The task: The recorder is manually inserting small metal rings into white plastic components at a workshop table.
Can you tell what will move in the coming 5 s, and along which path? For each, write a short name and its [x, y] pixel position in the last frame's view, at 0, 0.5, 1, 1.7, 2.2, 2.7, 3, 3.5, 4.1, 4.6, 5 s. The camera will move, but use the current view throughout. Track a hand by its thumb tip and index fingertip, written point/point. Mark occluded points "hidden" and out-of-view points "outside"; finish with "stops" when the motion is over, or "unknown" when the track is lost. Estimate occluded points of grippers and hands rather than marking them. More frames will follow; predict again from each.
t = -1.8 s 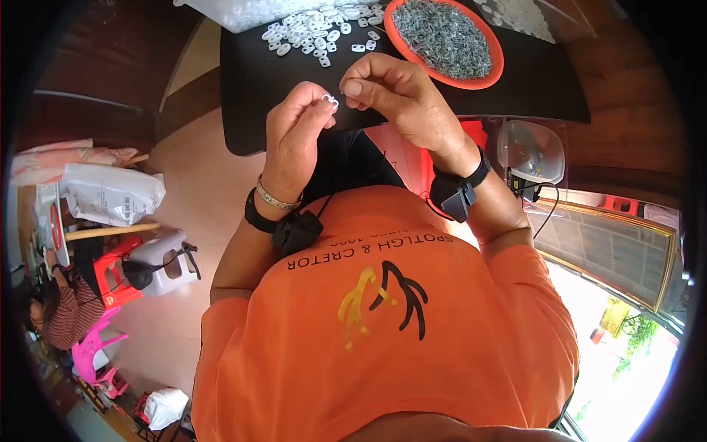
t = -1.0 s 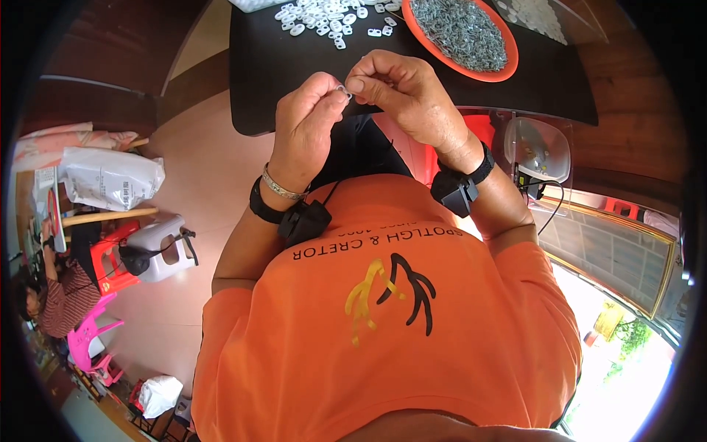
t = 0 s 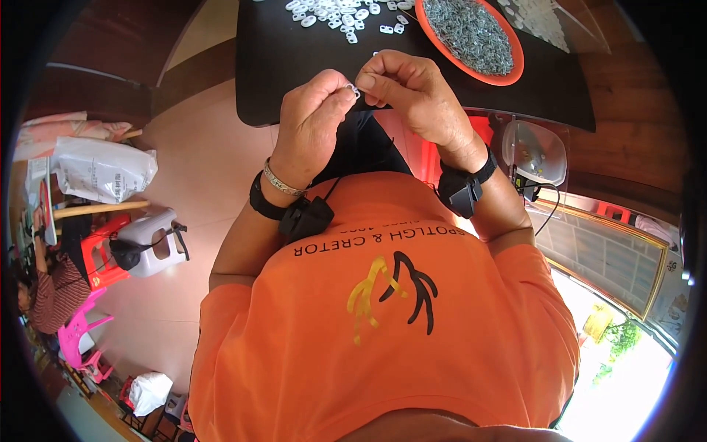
small white plastic insert: [353, 90] [352, 89] [353, 92] [349, 88] [346, 86] [342, 85] [338, 82] [297, 72] [305, 74] [306, 76] [312, 75]
small metal spring: hidden hidden [351, 88] [347, 86] [344, 85] [346, 81] [335, 62] hidden hidden hidden hidden
left hand: [348, 92]/[348, 100] [347, 92]/[347, 101] [347, 93]/[347, 101] [344, 89]/[343, 97] [343, 91]/[341, 99] [339, 87]/[339, 96] [334, 84]/[336, 94] [291, 72]/[301, 83] [298, 74]/[308, 83] [299, 74]/[309, 84] [306, 74]/[314, 84]
right hand: [362, 82]/[361, 91] [363, 80]/[362, 90] [360, 85]/[362, 92] [358, 78]/[357, 88] [355, 86]/[358, 91] [353, 72]/[349, 76] [360, 71]/[347, 67] [363, 46]/[360, 38] [349, 25]/[349, 24] [343, 17]/[350, 13] [345, 42]/[349, 41]

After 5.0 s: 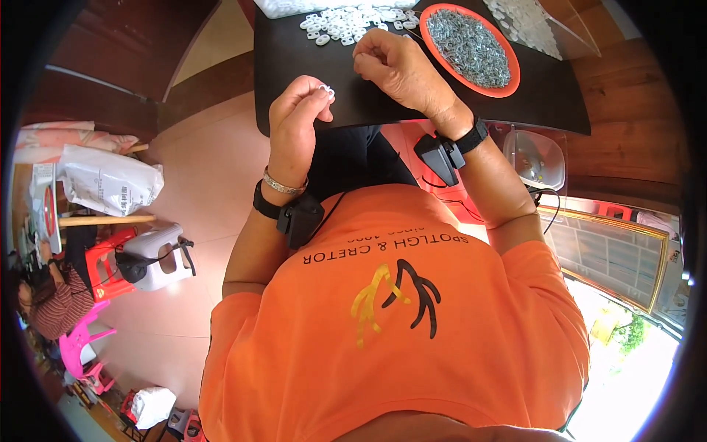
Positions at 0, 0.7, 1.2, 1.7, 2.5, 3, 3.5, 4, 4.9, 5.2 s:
small white plastic insert: [328, 92] [341, 99] [345, 105] [347, 108] [342, 105] [343, 103] [344, 100] [331, 96] [318, 99] [320, 98]
left hand: [323, 90]/[330, 100] [338, 100]/[337, 107] [340, 105]/[338, 113] [343, 110]/[341, 115] [339, 107]/[339, 117] [341, 103]/[339, 114] [342, 101]/[340, 110] [328, 96]/[333, 108] [313, 99]/[320, 109] [315, 98]/[323, 110]
right hand: [357, 61]/[360, 59] [359, 94]/[348, 86] [357, 96]/[348, 89] [357, 103]/[349, 99] [354, 99]/[343, 96] [350, 95]/[345, 98] [352, 93]/[346, 94] [364, 83]/[354, 77] [354, 89]/[356, 83] [359, 75]/[351, 66]

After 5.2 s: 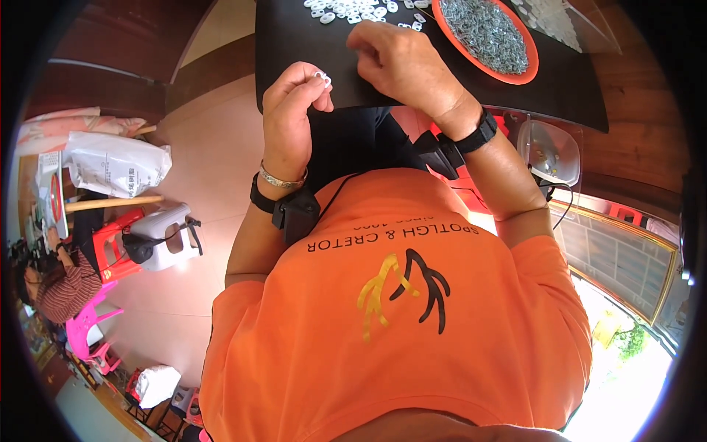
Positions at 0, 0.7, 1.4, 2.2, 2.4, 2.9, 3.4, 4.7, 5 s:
small white plastic insert: [324, 77] [339, 80] [340, 84] [339, 78] [340, 81] [342, 83] [346, 84] [317, 65] [323, 71]
small metal spring: hidden [340, 74] [337, 78] [342, 71] [344, 74] [346, 78] hidden [322, 57] [330, 62]
left hand: [318, 78]/[326, 90] [336, 81]/[339, 90] [337, 85]/[336, 96] [335, 79]/[340, 89] [336, 81]/[341, 92] [341, 84]/[343, 93] [340, 86]/[343, 94] [310, 65]/[318, 74] [319, 71]/[324, 80]
right hand: [367, 54]/[358, 45] [348, 65]/[344, 75] [342, 73]/[344, 83] [363, 52]/[351, 54] [356, 68]/[342, 65] [350, 74]/[351, 78] [353, 75]/[357, 78] [341, 3]/outside [333, 12]/[323, 8]

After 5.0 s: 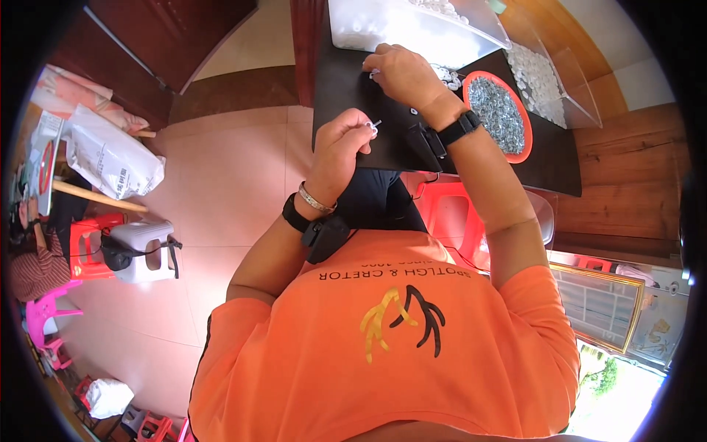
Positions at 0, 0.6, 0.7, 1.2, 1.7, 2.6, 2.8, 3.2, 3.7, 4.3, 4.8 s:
small white plastic insert: [371, 129] [369, 126] [367, 127] [388, 127] [392, 139] [388, 139] [391, 147] [391, 141] [393, 138] [399, 139] [400, 138]
small metal spring: [378, 123] [374, 121] [372, 120] [394, 120] [397, 131] [393, 132] [394, 132] [397, 132] [400, 132] [405, 133] [407, 132]
white oval plastic shell: hidden [400, 72] [404, 72] [395, 120] [406, 135] [401, 138] [402, 140] [399, 128] [416, 129] [416, 136] [421, 130]
left hand: [369, 128]/[370, 137] [365, 126]/[366, 134] [362, 125]/[364, 134] [379, 125]/[389, 135] [381, 135]/[391, 146] [378, 138]/[388, 144] [382, 145]/[392, 153] [381, 139]/[392, 146] [389, 139]/[392, 150] [395, 138]/[398, 149] [398, 137]/[400, 149]
right hand: [379, 73]/[371, 67] [405, 72]/[401, 64] [405, 75]/[400, 64] [404, 128]/[397, 112] [412, 141]/[411, 119] [405, 147]/[399, 132] [407, 146]/[400, 131] [402, 136]/[391, 119] [419, 133]/[416, 124] [423, 137]/[417, 128] [427, 132]/[423, 121]

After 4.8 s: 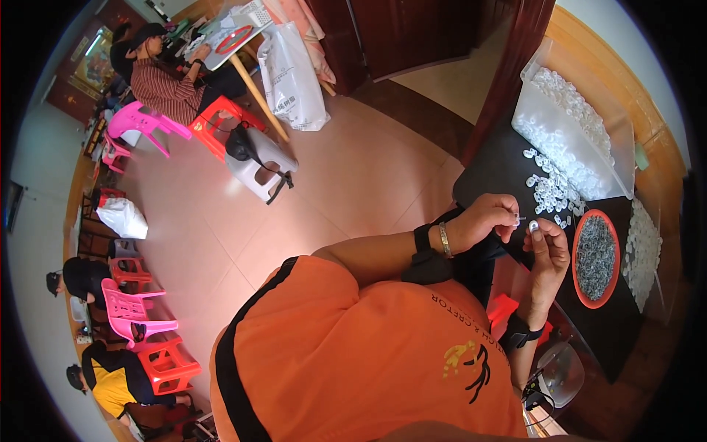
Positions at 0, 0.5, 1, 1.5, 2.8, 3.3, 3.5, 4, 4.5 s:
white oval plastic shell: [534, 227] [533, 218] [531, 215] [526, 214] [522, 226] [524, 232] [523, 232] [520, 235] [513, 235]
right hand: [536, 231]/[538, 221] [540, 225]/[538, 214] [539, 223]/[536, 212] [532, 222]/[532, 211] [509, 235]/[524, 218] [509, 235]/[529, 220] [509, 235]/[527, 219] [509, 236]/[522, 224] [506, 236]/[516, 224]

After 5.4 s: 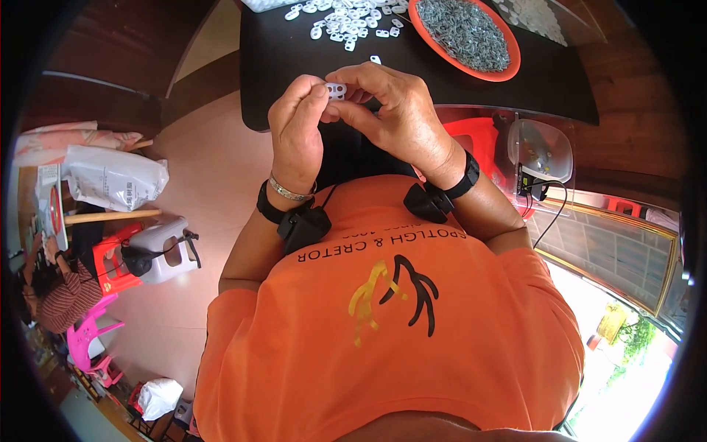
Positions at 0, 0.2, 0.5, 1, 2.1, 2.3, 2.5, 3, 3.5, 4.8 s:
left hand: [318, 86]/[330, 97] [319, 87]/[333, 98] [317, 91]/[333, 102] [317, 92]/[327, 107] [316, 89]/[328, 103] [310, 87]/[323, 100] [311, 88]/[323, 101] [317, 86]/[327, 102] [317, 84]/[327, 101] [298, 63]/[307, 78]
right hand: [335, 109]/[333, 81] [334, 106]/[333, 84] [334, 109]/[333, 90] [333, 110]/[329, 92] [339, 115]/[332, 91] [335, 121]/[329, 82] [333, 118]/[330, 85] [336, 109]/[334, 89] [335, 111]/[331, 86] [428, 8]/outside

